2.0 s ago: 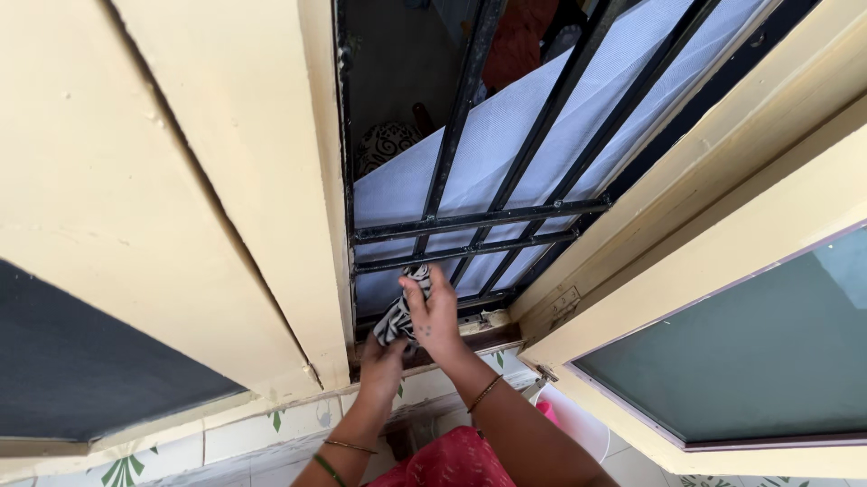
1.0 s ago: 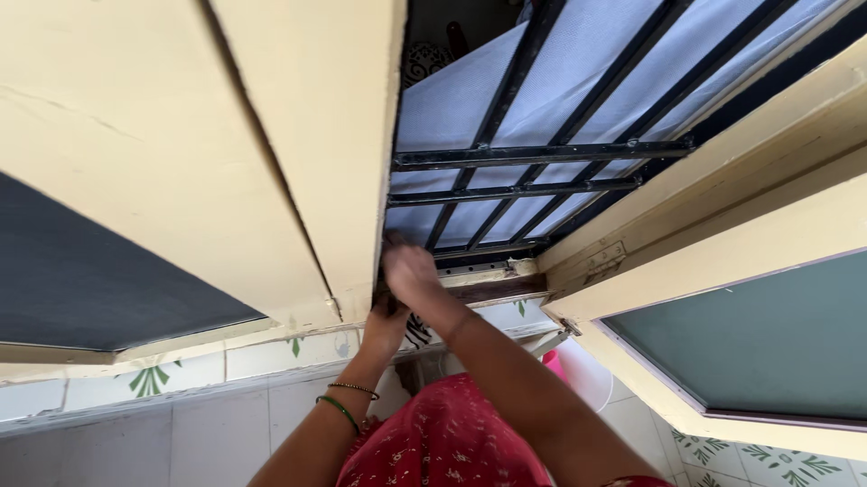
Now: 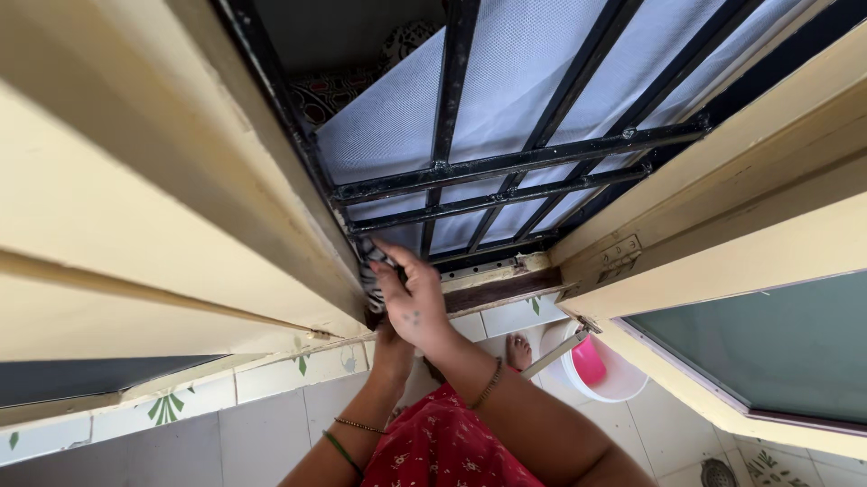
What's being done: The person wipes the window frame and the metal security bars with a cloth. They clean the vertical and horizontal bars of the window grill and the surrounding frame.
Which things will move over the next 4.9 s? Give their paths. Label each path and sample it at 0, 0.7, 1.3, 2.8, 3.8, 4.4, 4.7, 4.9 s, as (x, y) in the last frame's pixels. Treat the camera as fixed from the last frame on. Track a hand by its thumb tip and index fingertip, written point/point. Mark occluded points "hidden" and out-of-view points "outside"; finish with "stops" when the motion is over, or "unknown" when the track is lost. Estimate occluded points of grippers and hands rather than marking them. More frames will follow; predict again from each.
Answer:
black-and-white striped cloth: (375, 280) (379, 289) (371, 281) (442, 226) (411, 260) stops
left hand: (416, 317)/(418, 308) (401, 293)/(413, 276) (422, 298)/(417, 279) (438, 218)/(438, 218) (443, 299)/(409, 256) (442, 307)/(408, 255) (443, 306)/(409, 256) (436, 318)/(411, 264)
right hand: (385, 270)/(376, 247) (363, 287)/(363, 265) (363, 281)/(355, 259) (451, 230)/(456, 208) (452, 270)/(442, 246) (459, 268)/(451, 234) (458, 269)/(453, 228) (464, 292)/(456, 249)

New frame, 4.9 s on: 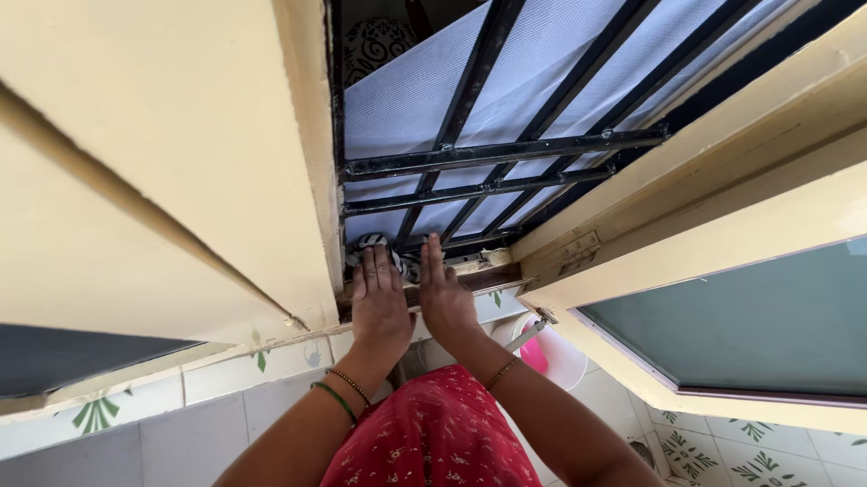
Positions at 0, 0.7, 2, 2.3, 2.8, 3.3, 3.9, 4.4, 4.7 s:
black-and-white striped cloth: (381, 254) (398, 269) (468, 255) (439, 247) (429, 249) (425, 252) (422, 250) (429, 252) (439, 248)
left hand: (409, 316)/(385, 260) (421, 296)/(413, 272) (461, 281)/(435, 244) (447, 285)/(433, 240) (439, 292)/(431, 249) (451, 312)/(433, 253) (452, 308)/(428, 249) (457, 309)/(429, 250) (455, 300)/(429, 240)
right hand: (437, 290)/(430, 246) (435, 283)/(430, 265) (505, 270)/(508, 262) (449, 271)/(460, 234) (450, 287)/(458, 248) (452, 280)/(453, 249) (451, 277)/(449, 244) (454, 266)/(437, 248) (461, 285)/(468, 232)

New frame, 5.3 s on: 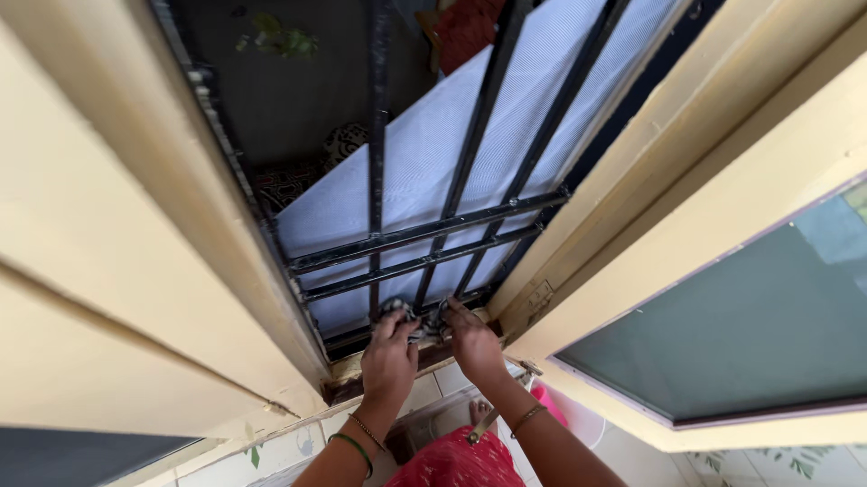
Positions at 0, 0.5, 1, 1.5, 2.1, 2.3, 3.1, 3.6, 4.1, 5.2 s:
black-and-white striped cloth: (421, 321) (475, 272) (449, 304) (463, 310) (459, 306) (457, 307) (469, 321) (626, 166) (611, 185) (538, 225)
left hand: (414, 343)/(411, 321) (480, 289)/(455, 267) (456, 330)/(443, 315) (458, 330)/(448, 291) (447, 325)/(444, 291) (436, 337)/(439, 303) (452, 318)/(453, 315) (630, 162)/(630, 132) (606, 201)/(613, 154) (488, 259)/(479, 174)
right hand: (455, 330)/(443, 312) (471, 269)/(495, 257) (457, 327)/(456, 305) (470, 321)/(479, 284) (465, 322)/(466, 295) (465, 318)/(466, 292) (475, 328)/(475, 306) (614, 247)/(658, 195) (544, 259)/(600, 211) (534, 245)/(550, 204)

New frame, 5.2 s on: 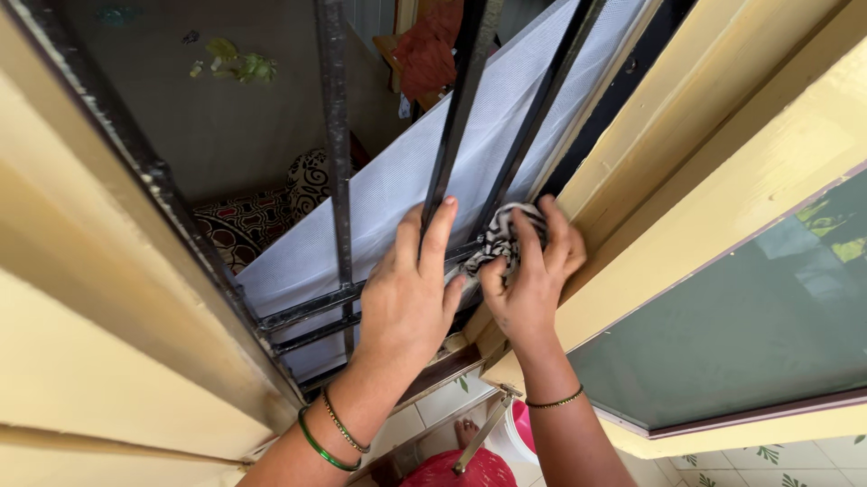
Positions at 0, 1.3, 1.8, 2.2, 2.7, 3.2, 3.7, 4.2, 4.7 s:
black-and-white striped cloth: (508, 239) (485, 250) (463, 266) (387, 287) (351, 223) (280, 94) (336, 215) (427, 51) (414, 213)
left hand: (460, 281)/(444, 197) (434, 288)/(412, 217) (387, 310)/(321, 245) (367, 334)/(332, 274) (373, 360)/(329, 320) (407, 315)/(303, 235) (397, 274)/(286, 211) (463, 268)/(377, 194) (473, 283)/(400, 220)
right hand: (505, 260)/(519, 218) (503, 251)/(501, 230) (480, 262)/(480, 243) (404, 283)/(398, 256) (309, 325)/(315, 310) (300, 113)/(346, 57) (346, 203)/(354, 201) (424, 24)/(467, 1) (397, 220)/(416, 213)

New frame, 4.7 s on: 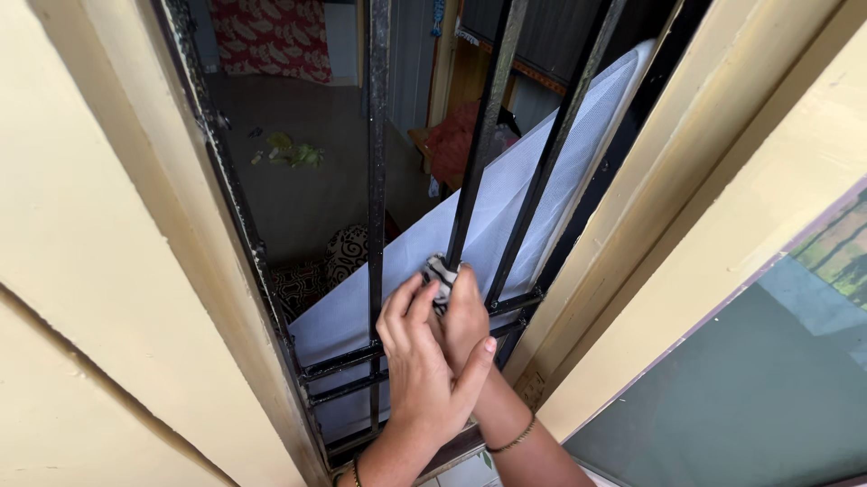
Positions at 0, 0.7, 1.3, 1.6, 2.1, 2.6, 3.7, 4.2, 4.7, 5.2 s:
black-and-white striped cloth: (439, 279) (521, 200) (503, 293) (496, 333) (509, 321) (644, 174) (543, 308) (533, 336) (517, 362) (491, 386)
left hand: (491, 339)/(427, 282) (476, 260)/(463, 238) (495, 278)/(467, 248) (494, 280)/(464, 250) (506, 297)/(468, 259) (645, 212)/(647, 169) (576, 364)/(574, 332) (560, 382)/(557, 359) (526, 400)/(535, 385) (491, 421)/(495, 408)
right hand: (424, 285)/(441, 279) (523, 179)/(571, 152) (486, 301)/(497, 293) (487, 338)/(488, 311) (524, 347)/(521, 319) (629, 306)/(654, 281) (539, 363)/(551, 340) (536, 385)/(547, 365) (538, 391)/(542, 382) (503, 416)/(509, 410)

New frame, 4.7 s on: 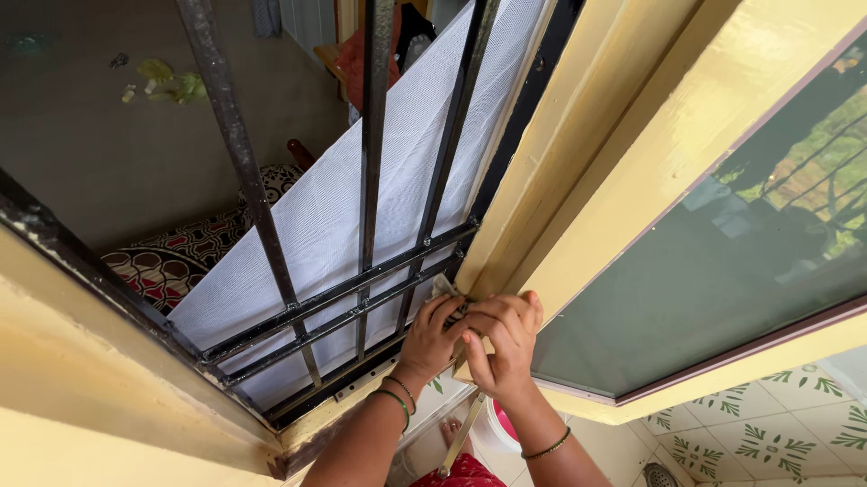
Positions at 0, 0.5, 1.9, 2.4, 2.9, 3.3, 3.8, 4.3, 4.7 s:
black-and-white striped cloth: (448, 296) (428, 322) (391, 340) (391, 337) (389, 334) (403, 288) (396, 325) (381, 362) (394, 390)
left hand: (461, 331)/(468, 316) (431, 354)/(434, 341) (389, 369)/(373, 331) (392, 370)/(380, 331) (387, 356)/(375, 326) (408, 314)/(376, 284) (409, 336)/(376, 317) (387, 362)/(369, 345) (390, 379)/(384, 373)
right hand: (464, 328)/(468, 319) (435, 355)/(440, 348) (401, 364)/(407, 319) (403, 352)/(402, 317) (406, 346)/(405, 310) (409, 299)/(415, 265) (410, 332)/(408, 306) (361, 362)/(366, 342) (403, 420)/(416, 366)

